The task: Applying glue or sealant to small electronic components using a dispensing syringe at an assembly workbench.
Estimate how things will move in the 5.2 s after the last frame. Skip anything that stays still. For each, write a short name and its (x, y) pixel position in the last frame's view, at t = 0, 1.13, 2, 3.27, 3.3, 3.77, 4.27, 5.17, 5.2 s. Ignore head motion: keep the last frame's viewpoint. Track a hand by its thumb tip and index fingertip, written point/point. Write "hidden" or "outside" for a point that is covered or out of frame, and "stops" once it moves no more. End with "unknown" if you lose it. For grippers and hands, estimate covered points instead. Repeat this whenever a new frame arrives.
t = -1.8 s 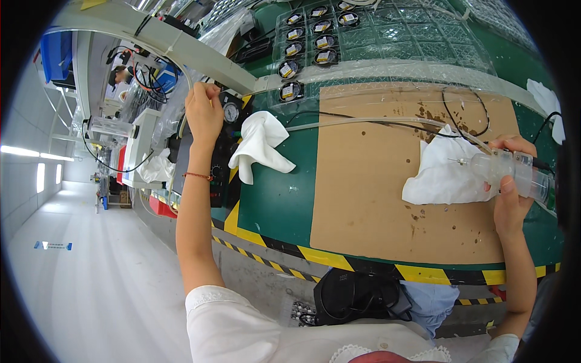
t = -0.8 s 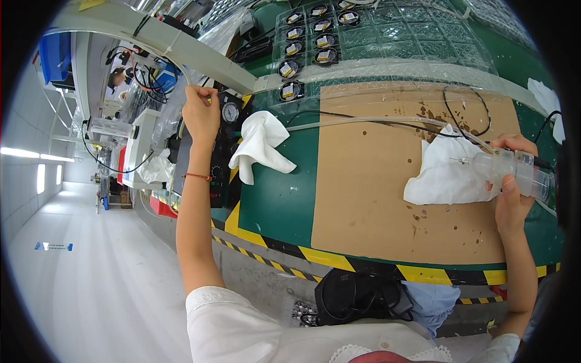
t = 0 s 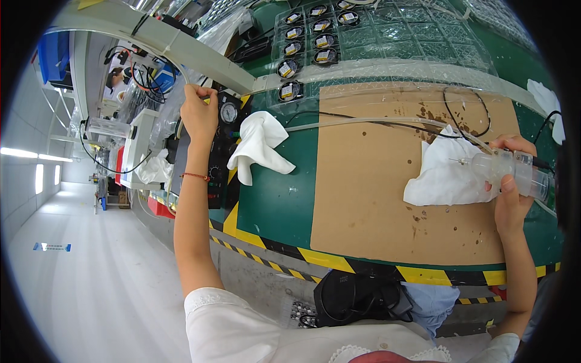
clear dispensing syringe with green cap: (512, 171) (511, 171) (512, 172) (511, 177) (510, 176) (506, 172) (520, 187) (494, 216) (494, 216)
round black watch case: (290, 91) (290, 91) (290, 91) (293, 85) (292, 86) (343, 115) (428, 226) (423, 231) (423, 231)
left hand: (213, 93)/(203, 94) (212, 96)/(201, 95) (211, 98)/(203, 97) (295, 95)/(282, 84) (292, 92)/(282, 83) (347, 127)/(352, 107) (429, 238)/(436, 222) (426, 236)/(427, 224) (426, 236)/(427, 224)
right hand: (505, 179)/(508, 140) (505, 180)/(507, 141) (504, 181)/(507, 142) (487, 177)/(501, 150) (488, 177)/(500, 150) (483, 177)/(489, 154) (517, 195)/(512, 147) (479, 250)/(485, 191) (478, 250)/(484, 191)

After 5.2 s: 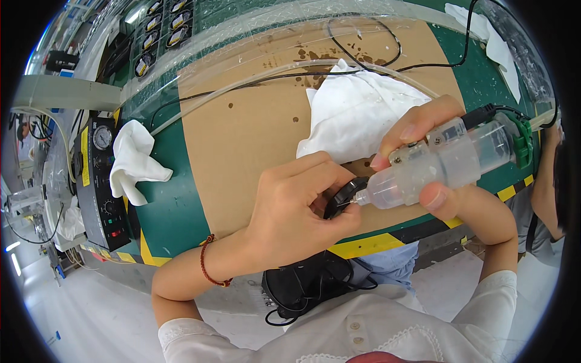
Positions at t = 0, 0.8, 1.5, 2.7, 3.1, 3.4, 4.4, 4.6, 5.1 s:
clear dispensing syringe with green cap: (441, 163) (444, 160) (446, 156) hidden (453, 152) (455, 152) (461, 155) (465, 158) (466, 162)
right hand: (428, 219)/(416, 130) (434, 203)/(417, 120) (445, 190)/(421, 114) unknown

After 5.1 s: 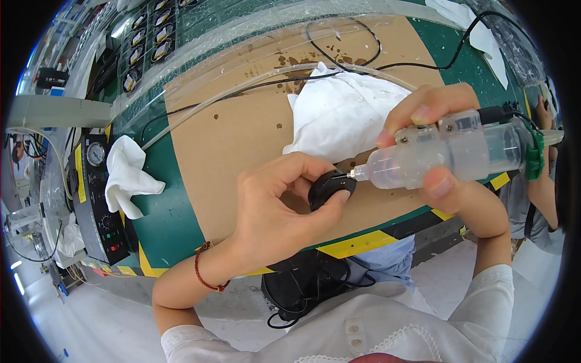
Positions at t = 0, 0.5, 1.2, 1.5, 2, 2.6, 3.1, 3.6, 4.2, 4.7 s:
right hand: (432, 196)/(425, 109) (427, 201)/(424, 113) (426, 203)/(424, 112) (426, 201)/(424, 115) (422, 200)/(423, 116) (417, 200)/(424, 116) stops

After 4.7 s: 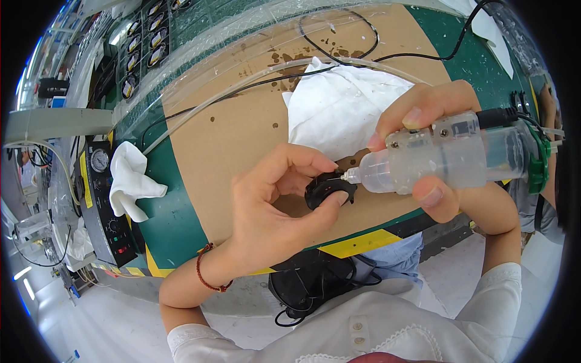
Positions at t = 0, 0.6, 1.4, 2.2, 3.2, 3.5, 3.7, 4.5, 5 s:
right hand: (413, 204)/(420, 112) (416, 197)/(424, 112) (415, 199)/(421, 109) (413, 191)/(422, 106) (416, 195)/(427, 109) (419, 196)/(427, 108) (419, 198)/(429, 108) (423, 202)/(429, 109) (422, 206)/(432, 110)

